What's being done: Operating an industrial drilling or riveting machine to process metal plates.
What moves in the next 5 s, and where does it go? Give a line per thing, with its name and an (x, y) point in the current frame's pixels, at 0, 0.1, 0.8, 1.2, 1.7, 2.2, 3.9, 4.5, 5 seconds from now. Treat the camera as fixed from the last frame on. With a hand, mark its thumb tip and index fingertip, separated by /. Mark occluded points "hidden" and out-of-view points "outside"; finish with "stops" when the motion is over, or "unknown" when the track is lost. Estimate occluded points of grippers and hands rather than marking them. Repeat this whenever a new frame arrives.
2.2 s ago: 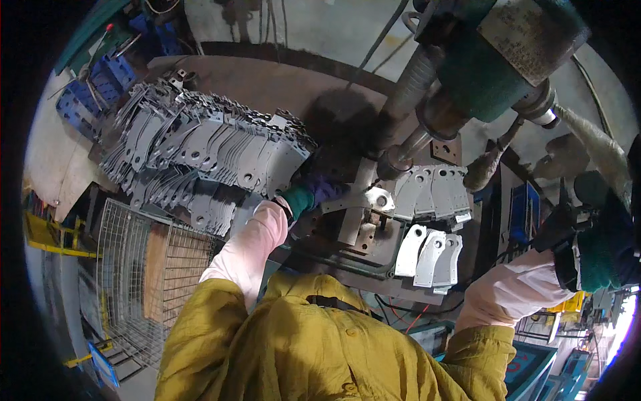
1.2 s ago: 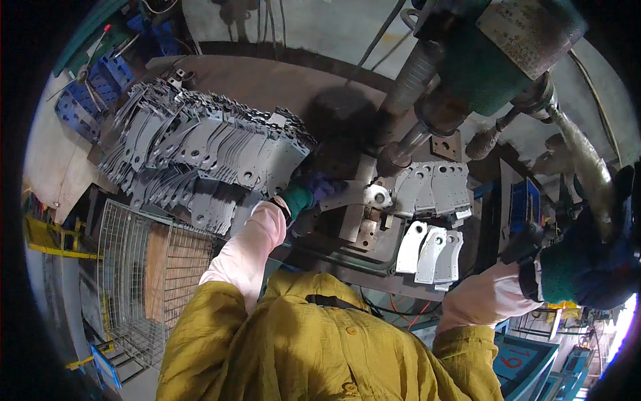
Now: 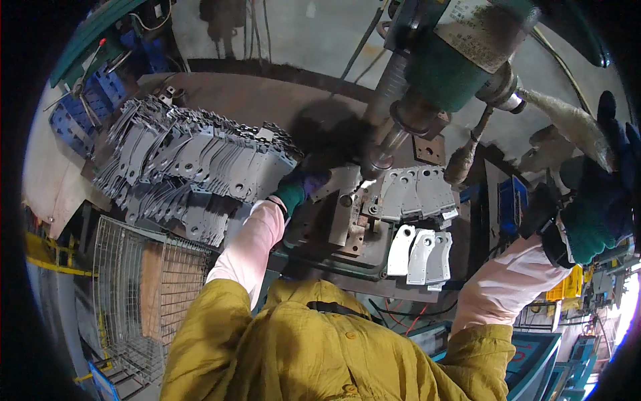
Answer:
curved metal plate: (335, 180) (333, 161) (318, 212) (335, 230) (333, 220) (337, 199) stops
wrapped drill press feed lever: (571, 122) (571, 123) (577, 125) (577, 125) (577, 125) (572, 123) (556, 143) (550, 151) (549, 151)
left hand: (315, 160)/(323, 166) (313, 158)/(317, 164) (328, 248)/(329, 229) (327, 263)/(327, 242) (316, 219)/(320, 196) (319, 207)/(323, 185) (321, 204)/(324, 186) (322, 194)/(325, 179) (322, 196)/(323, 179)

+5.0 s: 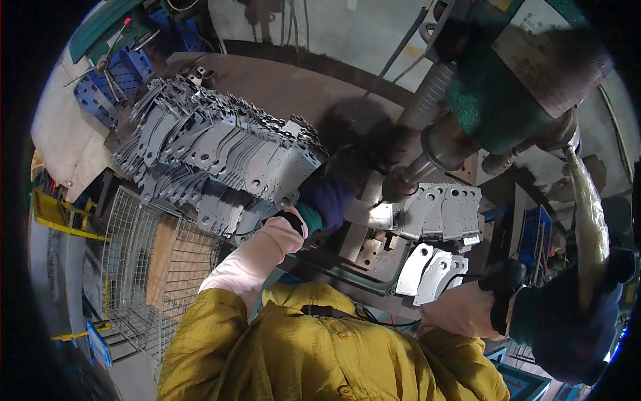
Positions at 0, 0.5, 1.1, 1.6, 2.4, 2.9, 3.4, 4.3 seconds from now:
curved metal plate: (359, 212) (358, 212) (359, 210) (349, 206) stops
left hand: (342, 201)/(346, 184) (340, 202)/(344, 187) (344, 201)/(348, 185) (333, 198)/(340, 186) (327, 197)/(334, 187) (327, 201)/(333, 190) (330, 198)/(331, 192) (330, 197)/(337, 186)
right hand: (598, 287)/(605, 282) (598, 285)/(600, 285) (598, 271)/(598, 279) unknown

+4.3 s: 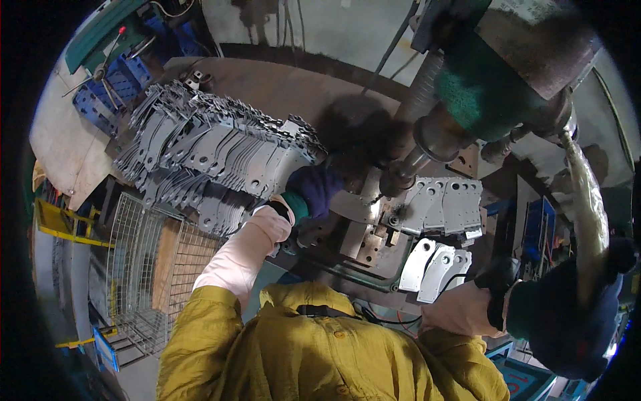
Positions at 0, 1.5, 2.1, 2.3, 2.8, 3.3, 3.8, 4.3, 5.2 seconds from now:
curved metal plate: (346, 204) (351, 188) (353, 189) (351, 190) (352, 190) (351, 190) (353, 187) (358, 183) (351, 182)
wrapped drill press feed lever: (588, 206) (604, 188) (594, 204) (593, 202) (592, 208) (588, 207) (585, 204) (625, 193) (593, 205)
left hand: (329, 195)/(336, 184) (334, 186)/(342, 172) (337, 181)/(342, 169) (336, 182)/(343, 169) (334, 188)/(340, 174) (335, 188)/(344, 170) (337, 184)/(345, 165) (335, 182)/(344, 164) (336, 174)/(341, 165)

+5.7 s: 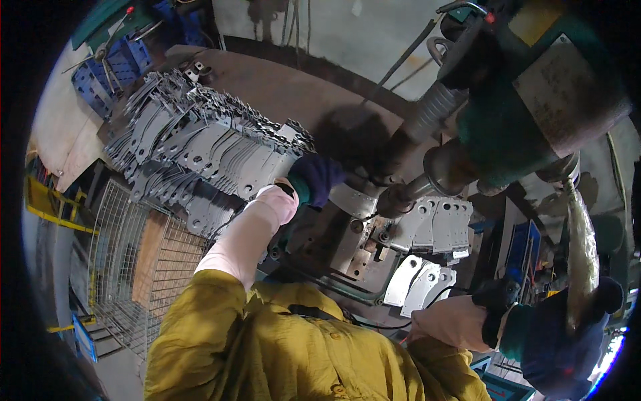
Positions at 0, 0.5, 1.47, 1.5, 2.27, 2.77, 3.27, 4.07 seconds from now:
curved metal plate: (346, 197) (344, 197) (344, 198) (344, 198) (353, 194) (337, 162) (274, 185) (297, 195)
wrapped drill press feed lever: (582, 249) (578, 247) (576, 246) (576, 246) (583, 242) (605, 208) (614, 232) (615, 208)
left hand: (330, 188)/(335, 180) (327, 183)/(335, 175) (327, 188)/(331, 181) (327, 186)/(330, 180) (333, 183)/(336, 178) (337, 189)/(338, 194) (271, 199)/(284, 198) (269, 203)/(271, 215)

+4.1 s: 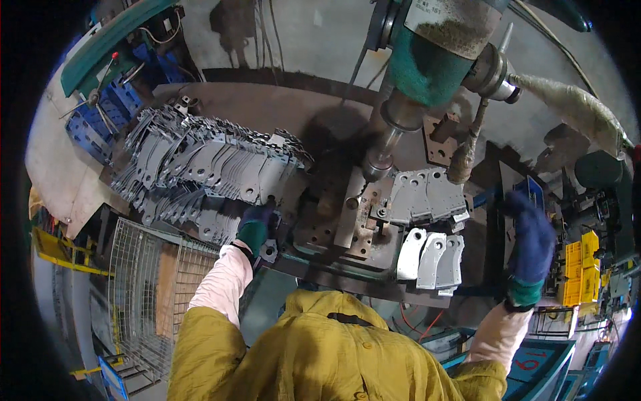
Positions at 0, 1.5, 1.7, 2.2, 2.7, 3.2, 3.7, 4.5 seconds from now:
curved metal plate: (429, 260) (429, 259) (428, 254) (338, 229) (275, 226) (283, 232) (287, 257) (244, 261)
orange air blow gun: hidden hidden hidden hidden (446, 383) (430, 378) (438, 378) (386, 317)
left hand: (270, 204)/(274, 216) (329, 224)/(339, 224) (317, 213)/(328, 212) (332, 278)/(334, 260) (282, 213)/(284, 209) (289, 222)/(292, 218) (291, 254)/(293, 245) (251, 283)/(249, 266)
right hand: (525, 216)/(519, 197) (419, 279)/(446, 252) (409, 292)/(436, 258) (351, 293)/(378, 245) (433, 356)/(441, 354) (418, 374)/(420, 382) (430, 377)/(437, 376) (372, 326)/(383, 321)

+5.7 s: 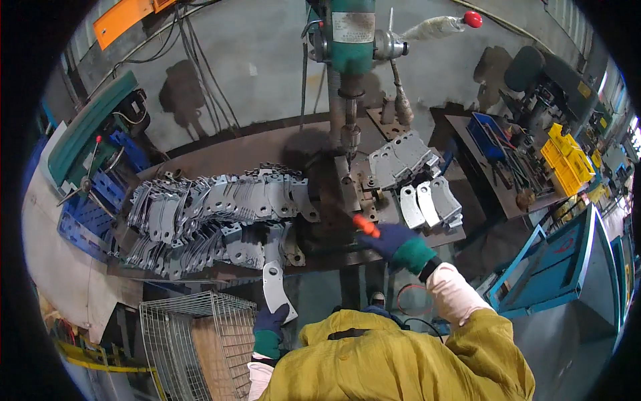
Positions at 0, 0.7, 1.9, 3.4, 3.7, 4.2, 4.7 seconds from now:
curved metal plate: (274, 293) (293, 283) (301, 277) (303, 281) (299, 293) (297, 283) (313, 253)
orange air blow gun: (366, 226) (347, 194) (388, 177) (381, 162) (376, 165) (429, 205) (454, 217)
left hand: (285, 306)/(280, 298) (299, 300)/(295, 292) (309, 294)/(301, 286) (314, 297)/(302, 296) (305, 309)/(296, 309) (304, 298)/(295, 294) (316, 267)/(310, 264)
right hand: (364, 231)/(376, 232) (347, 208)/(359, 212) (389, 192)/(388, 191) (376, 158)/(376, 177) (374, 160)/(375, 176) (431, 213)/(427, 227) (454, 223)/(449, 237)

